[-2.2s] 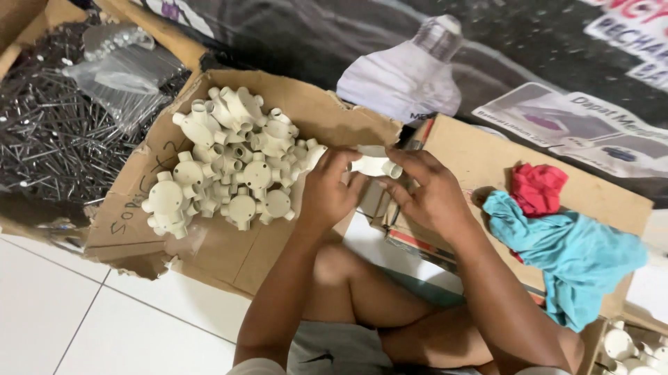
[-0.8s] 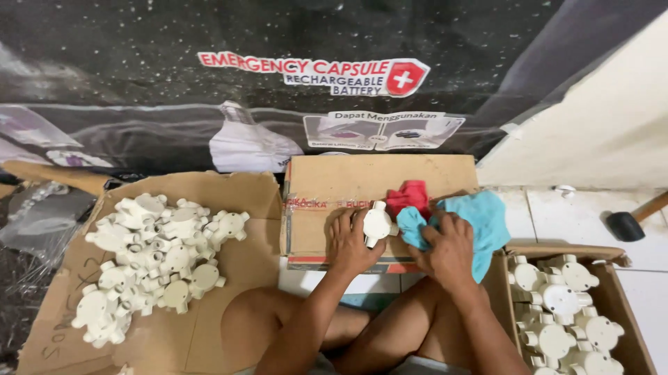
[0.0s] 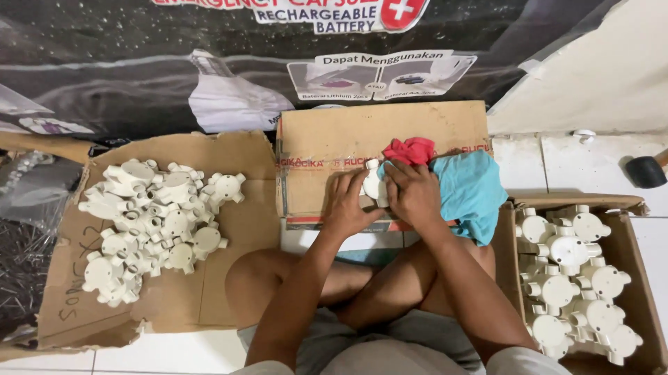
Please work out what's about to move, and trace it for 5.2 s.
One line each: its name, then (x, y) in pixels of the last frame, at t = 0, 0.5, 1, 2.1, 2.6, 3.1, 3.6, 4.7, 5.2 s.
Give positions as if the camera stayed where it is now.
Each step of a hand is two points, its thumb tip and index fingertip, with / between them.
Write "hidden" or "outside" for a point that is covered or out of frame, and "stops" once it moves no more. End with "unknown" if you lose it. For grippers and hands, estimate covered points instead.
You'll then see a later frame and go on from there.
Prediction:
white four-way junction box: (374, 184) (372, 195) (370, 196) (363, 167) (359, 155) (364, 167) stops
turquoise and red rag: (457, 185) (454, 186) (452, 189) (444, 165) (440, 165) (444, 170) (452, 176) (436, 177) (440, 176)
left hand: (384, 211)/(367, 169) (386, 223)/(372, 171) (372, 222)/(364, 178) (378, 184)/(357, 145) (373, 175)/(352, 138) (363, 191)/(361, 145) (371, 186)/(353, 149) (358, 187)/(352, 150) (369, 187)/(355, 153)
right hand: (388, 180)/(384, 167) (386, 185)/(379, 179) (382, 203)/(376, 187) (375, 159)/(373, 148) (366, 173)/(364, 168) (384, 162)/(375, 155) (382, 181)/(374, 171) (364, 188)/(359, 179) (373, 174)/(367, 166)

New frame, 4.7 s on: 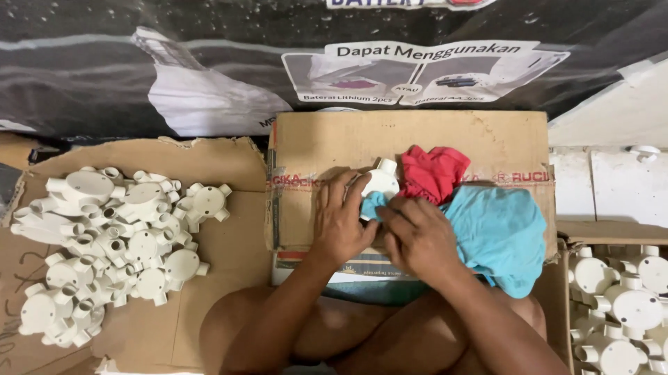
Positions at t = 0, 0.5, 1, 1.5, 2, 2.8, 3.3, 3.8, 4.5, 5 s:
turquoise and red rag: (485, 222) (491, 222) (493, 217) (498, 217) (495, 217) (494, 215) (493, 217) (493, 216) (488, 216) (498, 213)
left hand: (374, 219)/(369, 174) (387, 221)/(373, 179) (380, 213)/(379, 175) (376, 224)/(380, 176) (378, 221)/(373, 178) (386, 229)/(385, 180) (380, 222)/(374, 175) (382, 229)/(376, 179) (387, 224)/(368, 176) (383, 224)/(387, 181)
right hand: (384, 228)/(377, 214) (396, 210)/(389, 197) (397, 209)/(387, 200) (399, 211)/(388, 202) (394, 210)/(386, 202) (408, 198)/(398, 186) (394, 221)/(384, 213) (398, 208)/(388, 199) (388, 226)/(379, 220) (413, 184)/(410, 174)

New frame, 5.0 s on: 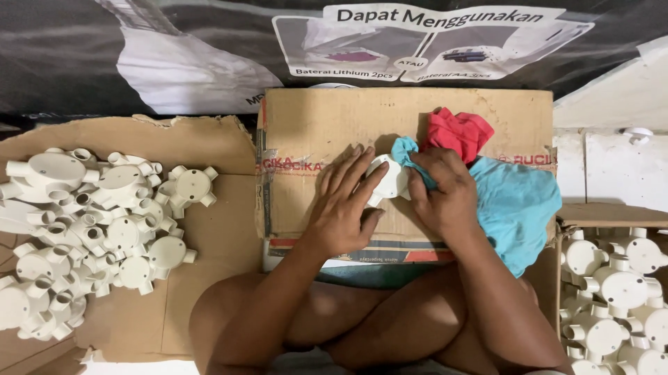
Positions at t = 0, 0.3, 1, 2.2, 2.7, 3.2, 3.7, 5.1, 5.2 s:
white four-way junction box: (387, 178) (381, 174) (381, 174) (384, 180) (381, 177) (367, 174) (365, 172) stops
left hand: (380, 210)/(387, 165) (374, 209)/(367, 163) (393, 209)/(365, 161) (385, 205)/(381, 169) (392, 210)/(383, 194) (384, 199)/(366, 167) (382, 197)/(365, 161) (380, 193)/(374, 159) (380, 190)/(373, 157)
right hand: (413, 168)/(410, 157) (388, 211)/(386, 210) (395, 204)/(385, 201) (400, 193)/(390, 194) (410, 170)/(401, 163) (394, 194)/(386, 189) (393, 190)/(388, 181) (403, 185)/(396, 176) (396, 193)/(387, 188)

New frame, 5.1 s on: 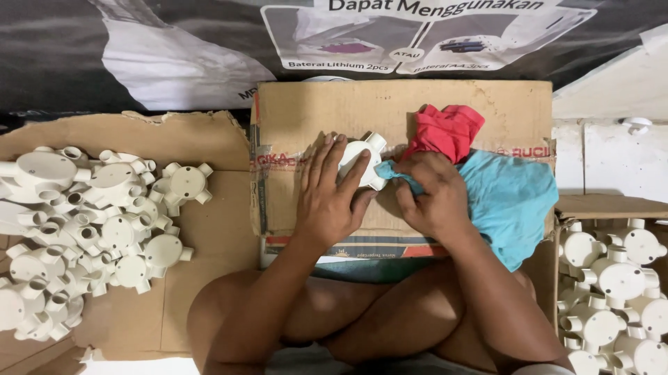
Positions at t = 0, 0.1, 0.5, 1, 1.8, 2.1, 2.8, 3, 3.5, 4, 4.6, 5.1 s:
left hand: (376, 188)/(369, 153) (376, 185)/(369, 152) (366, 193)/(364, 152) (377, 204)/(359, 156) (371, 195)/(362, 156) (374, 193)/(362, 154) (379, 194)/(357, 153) (379, 194)/(356, 152) (379, 194)/(353, 151) (375, 189)/(353, 149) (369, 192)/(372, 157) (372, 191)/(372, 157)
right hand: (399, 179)/(392, 170) (392, 188)/(383, 183) (395, 178)/(385, 170) (388, 185)/(383, 180) (394, 174)/(385, 152) (398, 174)/(396, 163) (403, 164)/(398, 159) (395, 167)/(394, 158) (394, 192)/(383, 187) (400, 190)/(385, 187) (394, 179)/(386, 168) (395, 179)/(392, 178)

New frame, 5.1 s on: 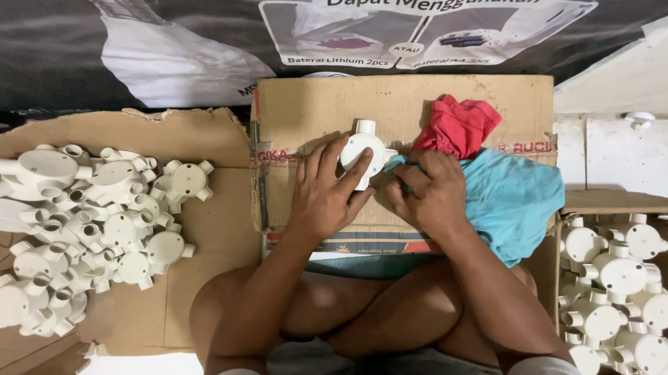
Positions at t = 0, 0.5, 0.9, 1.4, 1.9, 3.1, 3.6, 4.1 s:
right hand: (395, 174)/(393, 173) (388, 174)/(390, 176) (390, 175)/(385, 167) (392, 166)/(388, 155) (406, 159)/(406, 161) (393, 182)/(387, 180) (394, 181)/(383, 173) (391, 171)/(382, 159)

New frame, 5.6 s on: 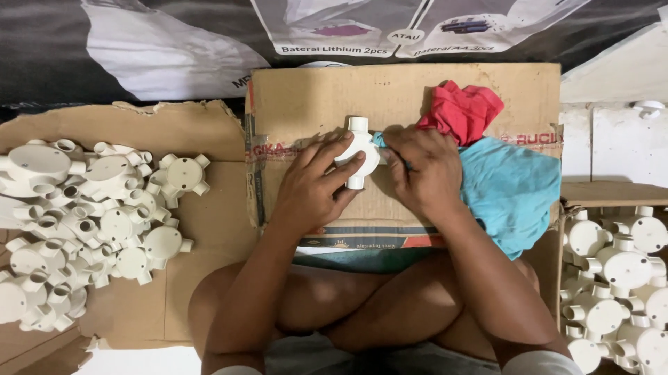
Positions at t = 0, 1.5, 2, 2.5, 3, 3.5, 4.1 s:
left hand: (363, 184)/(365, 156) (374, 181)/(359, 148) (372, 179)/(358, 147) (374, 180)/(355, 146) (360, 175)/(367, 150) (362, 185)/(369, 153) (365, 189)/(377, 158)
right hand: (387, 151)/(383, 139) (387, 167)/(384, 164) (387, 176)/(383, 173) (391, 183)/(386, 181) (396, 176)/(389, 175) (401, 177)/(398, 173) (403, 165)/(397, 166)

